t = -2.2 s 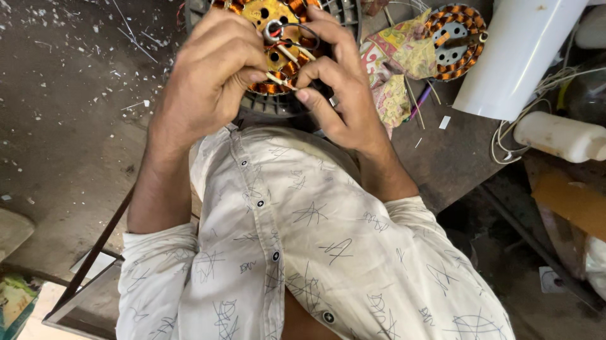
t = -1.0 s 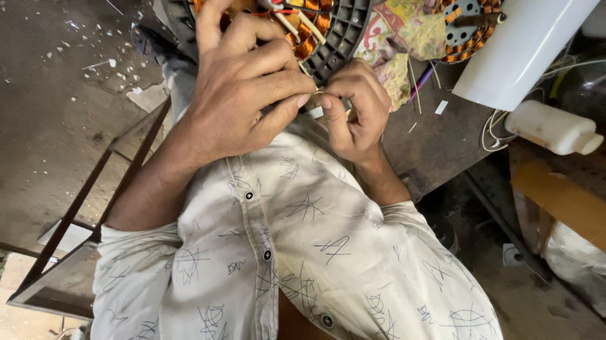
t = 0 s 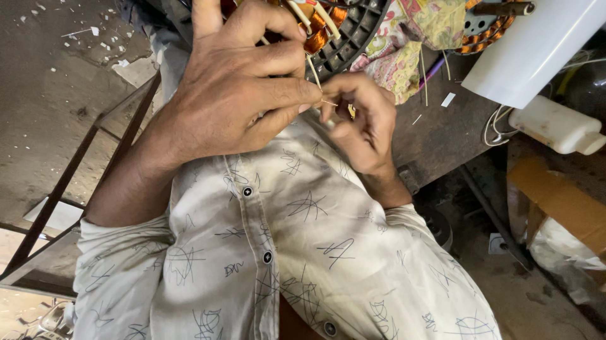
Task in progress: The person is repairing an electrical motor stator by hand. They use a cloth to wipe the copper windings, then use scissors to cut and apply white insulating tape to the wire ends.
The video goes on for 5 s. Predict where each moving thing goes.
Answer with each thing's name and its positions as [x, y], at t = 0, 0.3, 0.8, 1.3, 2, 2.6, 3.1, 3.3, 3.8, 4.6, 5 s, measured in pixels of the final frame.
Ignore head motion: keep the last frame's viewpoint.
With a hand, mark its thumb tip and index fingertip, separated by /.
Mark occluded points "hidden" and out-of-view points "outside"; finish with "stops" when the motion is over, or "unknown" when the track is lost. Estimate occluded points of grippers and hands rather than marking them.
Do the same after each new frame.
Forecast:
large copper-wound stator with yellow core and lead wires: [279, 13] [283, 16] [289, 21] [291, 26] [291, 32] [284, 2] outside outside outside outside outside
left hand: [300, 108]/[308, 101] [299, 108]/[304, 102] [300, 108]/[312, 102] [295, 109]/[310, 104] [298, 112]/[316, 121] [309, 75]/[321, 61] [272, 61]/[291, 63] [262, 50]/[270, 46] [244, 41]/[257, 28] [246, 23]/[248, 26] [285, 69]/[267, 32]
right hand: [332, 107]/[331, 99] [333, 93]/[334, 107] [337, 105]/[342, 99] [333, 102]/[339, 107] [337, 102]/[337, 93] [339, 76]/[349, 79] [390, 113]/[396, 112] [341, 112]/[349, 99] [288, 74]/[294, 35] [270, 67]/[288, 47] [297, 60]/[302, 48]

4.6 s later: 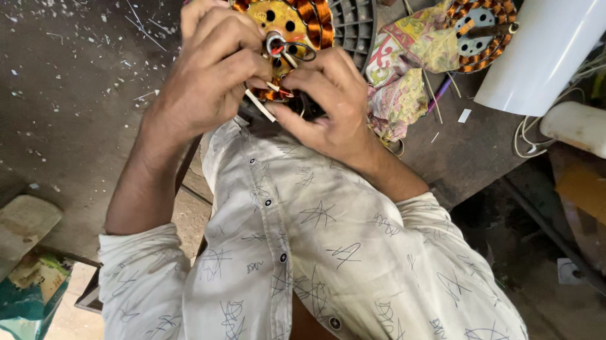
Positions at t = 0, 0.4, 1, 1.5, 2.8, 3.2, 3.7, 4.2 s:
large copper-wound stator with yellow core and lead wires: [273, 33] [276, 34] [281, 45] [289, 44] [304, 52] [304, 60] [303, 66] [305, 65]
left hand: [261, 74]/[262, 75] [293, 103]/[276, 78] [297, 105]/[295, 97] [305, 104]/[304, 97] [308, 115]/[317, 112] [308, 124]/[321, 122] stops
right hand: [282, 103]/[294, 87] [305, 95]/[307, 86] [321, 92]/[324, 85] [324, 93]/[335, 91] [342, 106]/[362, 108] [343, 118]/[352, 121] [345, 133]/[353, 127] [343, 129]/[353, 130]

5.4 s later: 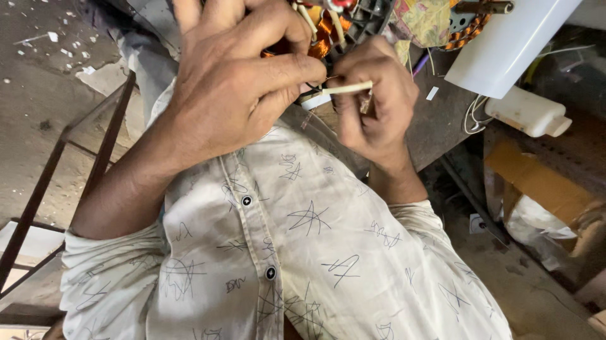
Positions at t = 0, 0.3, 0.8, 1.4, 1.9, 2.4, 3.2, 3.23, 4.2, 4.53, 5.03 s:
large copper-wound stator with yellow core and lead wires: [298, 17] [298, 21] [290, 17] [287, 16] [291, 27] [293, 31] outside outside hidden hidden hidden
gray ribbed spool of red wire: hidden hidden hidden hidden hidden hidden [263, 9] [262, 9] outside outside outside
yellow and pink patterned cloth: [419, 24] [419, 24] [419, 24] [419, 24] [419, 24] [419, 24] [419, 24] [419, 24] [419, 24] [419, 24] [403, 16]
left hand: [297, 83]/[313, 82] [292, 85]/[301, 79] [288, 80]/[300, 69] [297, 81]/[301, 72] [292, 82]/[305, 76] [293, 91]/[305, 77] [258, 106]/[262, 90] [257, 110]/[261, 95] outside [288, 22]/outside [340, 90]/[370, 86]
right hand: [333, 72]/[343, 76] [331, 74]/[337, 66] [318, 68]/[327, 65] [328, 74]/[328, 70] [324, 76]/[335, 74] [313, 83]/[328, 71] [306, 110]/[311, 104] [311, 114]/[312, 109] unknown

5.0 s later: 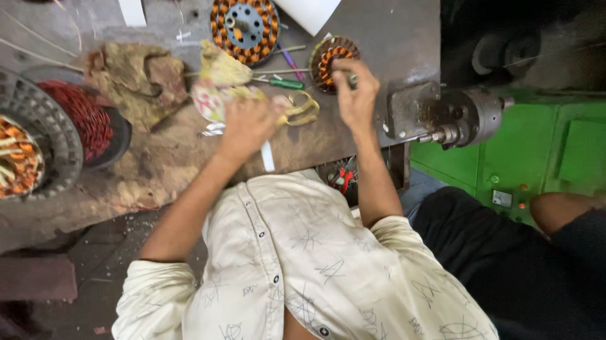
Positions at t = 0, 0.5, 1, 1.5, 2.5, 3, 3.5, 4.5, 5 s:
small copper-wound stator with yellow rim: [335, 64] [334, 121] [225, 163] [220, 145] [160, 153] [148, 158] [156, 160] stops
yellow and pink patterned cloth: [227, 87] [169, 62] [174, 77] [174, 77] [174, 77] [174, 77] [174, 77] [174, 77] hidden
scissors with brass handles: [279, 113] [202, 95] [189, 104] [189, 104] [189, 104] [188, 113] [187, 121] [275, 173] [285, 177]
long white insulating strip: [267, 157] [267, 157] [267, 157] [267, 157] [267, 157] [267, 157] [201, 123] [221, 156] [247, 135]
left hand: [284, 123]/[289, 100] [206, 93]/[208, 71] [229, 168]/[228, 136] [236, 144]/[223, 122] [170, 155]/[152, 130] [167, 152]/[70, 146] [243, 187]/[214, 154] [214, 181]/[209, 178] [227, 165]/[224, 159]
right hand: [333, 63]/[334, 54] [341, 112]/[337, 107] [180, 106]/[182, 127] [314, 28]/[310, 7] [273, 131]/[250, 115] [228, 162]/[226, 121] [214, 132]/[190, 104] [292, 186]/[307, 186] [296, 191]/[305, 194]

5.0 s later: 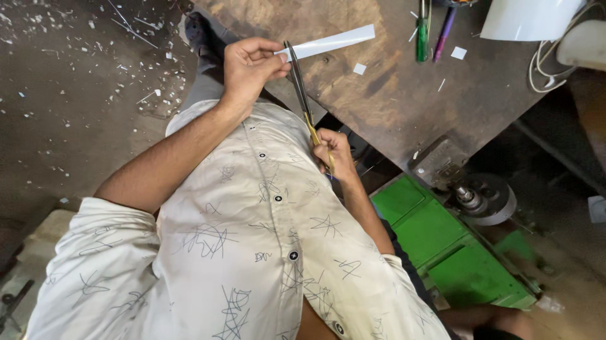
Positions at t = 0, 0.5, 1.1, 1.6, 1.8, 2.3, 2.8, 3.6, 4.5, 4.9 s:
scissors with brass handles: [308, 115] [305, 116] [363, 48] [363, 63] stops
long white insulating strip: [325, 44] [328, 49] [399, 91] stops
small white insulating piece: hidden hidden [288, 45] [286, 51] [287, 58] outside outside outside [279, 5] hidden
left hand: [289, 47]/[290, 39] [292, 50]/[295, 43] [294, 35]/[301, 24] outside outside outside outside outside outside [255, 7]/outside
right hand: [308, 137]/[310, 146] [296, 142]/[304, 148] [334, 88]/[350, 65] [284, 46]/[298, 38] [281, 57]/[294, 50] outside outside [288, 2]/[294, 2] [277, 10]/[281, 9] [290, 29]/[292, 35]

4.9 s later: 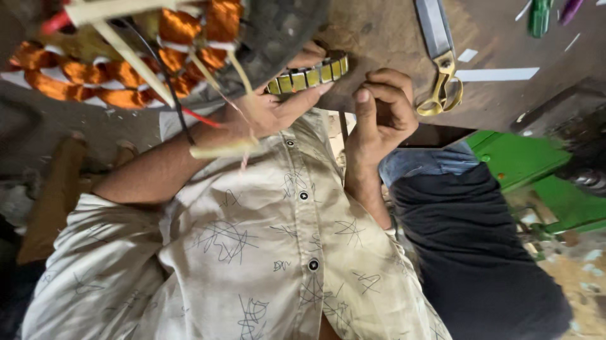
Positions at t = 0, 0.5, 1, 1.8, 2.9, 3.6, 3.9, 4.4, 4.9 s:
small copper-wound stator with yellow rim: [308, 75] [326, 86] [321, 77] [315, 67] [315, 67] [315, 67] [315, 67] [315, 67] hidden
scissors with brass handles: [443, 62] [443, 62] [443, 62] [443, 62] [408, 118] [395, 137] [395, 136] [398, 120] [392, 119]
long white insulating strip: [497, 75] [497, 75] [497, 75] [497, 75] [497, 75] [497, 75] [497, 75] [497, 75] [417, 79]
small white insulating piece: hidden hidden hidden [349, 114] [405, 109] [408, 134] [410, 134] [427, 113] hidden
left hand: [324, 90]/[319, 58] [322, 95]/[324, 65] [325, 94]/[332, 64] [346, 113]/[354, 101] [400, 114]/[404, 100] [403, 136]/[408, 128] [404, 139]/[408, 131] [430, 112]/[436, 106] [365, 104]/[383, 97]
right hand: [360, 88]/[363, 89] [354, 97]/[357, 98] [340, 85]/[346, 85] [388, 106]/[384, 100] [396, 152]/[400, 144] [375, 172]/[398, 155] [375, 168]/[397, 157] [381, 139]/[393, 142] [382, 136]/[387, 145]

